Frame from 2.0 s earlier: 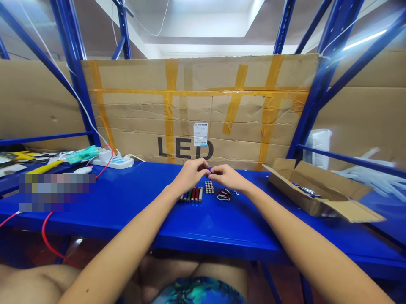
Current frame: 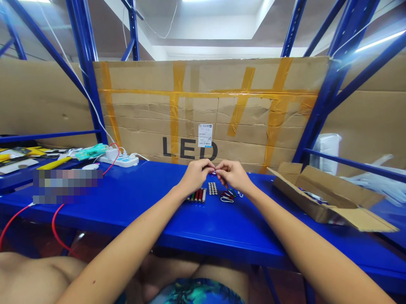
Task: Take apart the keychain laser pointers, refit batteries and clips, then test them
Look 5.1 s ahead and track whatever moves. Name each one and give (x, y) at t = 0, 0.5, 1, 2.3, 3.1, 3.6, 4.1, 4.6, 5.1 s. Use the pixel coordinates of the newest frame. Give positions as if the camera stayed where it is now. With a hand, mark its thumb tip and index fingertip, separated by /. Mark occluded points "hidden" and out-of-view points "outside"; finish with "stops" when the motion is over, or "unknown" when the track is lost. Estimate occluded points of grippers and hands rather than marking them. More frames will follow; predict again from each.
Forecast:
red laser pointer barrel: (210, 172) (210, 172) (210, 172) (210, 172) (210, 172) (217, 169) (221, 166) (215, 167) (208, 171)
purple carabiner clip: (215, 171) (227, 168) (251, 181) (246, 194) (246, 195) (246, 195) (246, 195) hidden hidden
left hand: (212, 168)/(215, 170) (185, 168)/(186, 168) (179, 183)/(181, 185) (184, 190)/(184, 185) (198, 169)/(200, 168) (216, 171)/(217, 170) (221, 169)/(226, 168) (215, 168)/(215, 171) (210, 174)/(209, 176)
right hand: (213, 172)/(216, 173) (230, 169)/(225, 170) (252, 188)/(252, 195) (251, 195)/(248, 196) (237, 178)/(233, 178) (222, 173)/(220, 171) (221, 171)/(218, 165) (220, 170)/(220, 176) (223, 174)/(220, 178)

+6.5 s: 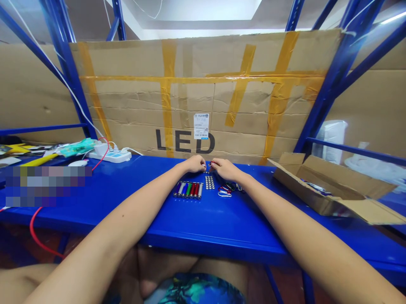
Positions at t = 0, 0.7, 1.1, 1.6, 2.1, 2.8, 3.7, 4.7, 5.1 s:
red laser pointer barrel: (204, 165) (206, 168) (186, 163) (168, 181) (169, 186) (174, 189) stops
blue carabiner clip: hidden hidden (223, 163) (220, 170) (220, 170) (217, 170) (211, 164) (254, 182) (253, 184)
left hand: (205, 170)/(204, 171) (208, 174)/(205, 173) (191, 165)/(190, 165) (171, 179)/(170, 177) (175, 184)/(173, 180) (182, 176)/(179, 174) (209, 162)/(209, 163) (171, 175)/(174, 177) (173, 178)/(174, 180)
right hand: (212, 163)/(211, 169) (213, 165)/(213, 172) (221, 159)/(220, 166) (218, 166)/(222, 176) (218, 166)/(222, 176) (214, 167)/(216, 174) (211, 167)/(204, 158) (252, 181)/(253, 185) (256, 186)/(259, 188)

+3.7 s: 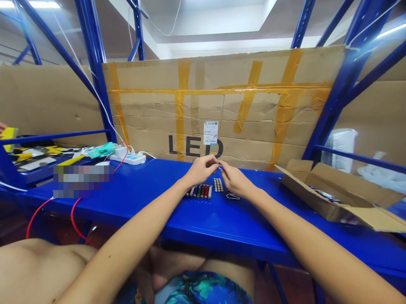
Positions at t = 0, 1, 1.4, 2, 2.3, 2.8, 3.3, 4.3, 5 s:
blue carabiner clip: (221, 168) (262, 187) (261, 189) (261, 189) (261, 193) (257, 194) stops
left hand: (219, 166)/(219, 167) (184, 177)/(186, 179) (185, 179)/(186, 182) (186, 181)/(188, 184) (187, 178)/(187, 181) (184, 175)/(183, 176) (183, 175)/(183, 176) (183, 174)/(183, 174) (188, 182)/(188, 181)
right hand: (221, 171)/(214, 163) (260, 186)/(261, 190) (264, 191)/(266, 193) (265, 195)/(262, 192) (265, 198)/(267, 196) (263, 198)/(264, 198) (259, 182)/(260, 185) (252, 183)/(253, 185) (239, 169)/(238, 173)

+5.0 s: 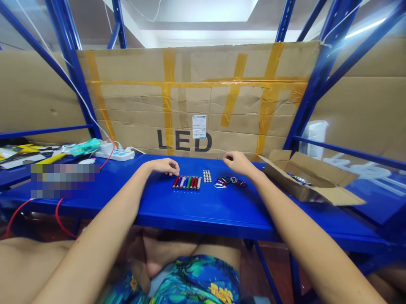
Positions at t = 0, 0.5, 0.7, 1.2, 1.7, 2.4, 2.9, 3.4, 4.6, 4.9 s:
silver laser pointer barrel: (199, 182) (199, 182) (199, 182) (199, 184) (205, 188) (223, 167) (219, 169) stops
left hand: (178, 175)/(177, 174) (181, 169)/(180, 170) (193, 168)/(194, 170) (201, 175)/(200, 177) (195, 162)/(194, 164) (205, 178)/(206, 180) (207, 179)/(208, 181) (201, 166)/(205, 169) (199, 169)/(204, 171) (206, 168)/(203, 169)
right hand: (226, 160)/(225, 164) (214, 170)/(210, 172) (204, 180)/(198, 182) (203, 185)/(199, 190) (205, 199)/(208, 195) (225, 172)/(223, 170) (221, 173)/(220, 172) stops

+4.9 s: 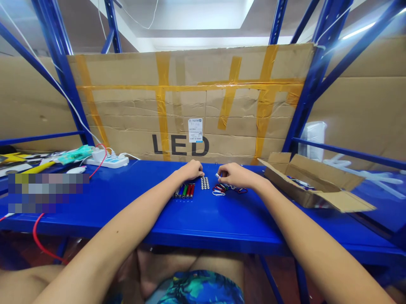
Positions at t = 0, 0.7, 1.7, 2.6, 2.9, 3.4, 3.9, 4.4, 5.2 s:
silver laser pointer barrel: (218, 176) (219, 175) (219, 175) (222, 170) (222, 171) (223, 171) (224, 171) stops
left hand: (203, 174)/(201, 175) (202, 174)/(208, 178) (202, 176)/(207, 178) (207, 174)/(212, 172) (210, 177)/(213, 174) (211, 177)/(214, 176) (211, 178)/(214, 177) (207, 174)/(210, 173) (209, 174)/(213, 174)
right hand: (221, 180)/(219, 179) (221, 179)/(219, 178) (222, 180)/(220, 179) (226, 174)/(224, 174) (225, 175)/(224, 175) (226, 175)/(225, 175) (227, 174)/(226, 174) stops

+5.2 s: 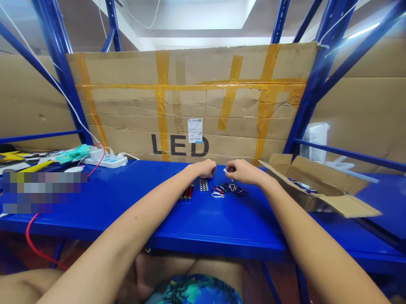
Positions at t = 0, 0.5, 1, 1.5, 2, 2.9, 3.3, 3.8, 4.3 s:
silver laser pointer barrel: (226, 171) (227, 170) (226, 171) (226, 171) (222, 168) (215, 171) (214, 168) (214, 168) (216, 171)
left hand: (208, 175)/(212, 176) (202, 199)/(209, 202) (203, 197)/(208, 200) (201, 203)/(209, 202) (192, 170)/(196, 170) (196, 173)/(197, 174) (212, 169)/(215, 170) (213, 171)/(215, 172) (198, 174)/(198, 174)
right hand: (228, 175)/(227, 174) (229, 174)/(229, 174) (229, 175)/(228, 175) (229, 175)/(228, 175) (225, 172)/(222, 172) (218, 174)/(213, 173) (215, 173)/(211, 173) (213, 173)/(211, 172) (217, 174)/(214, 173)

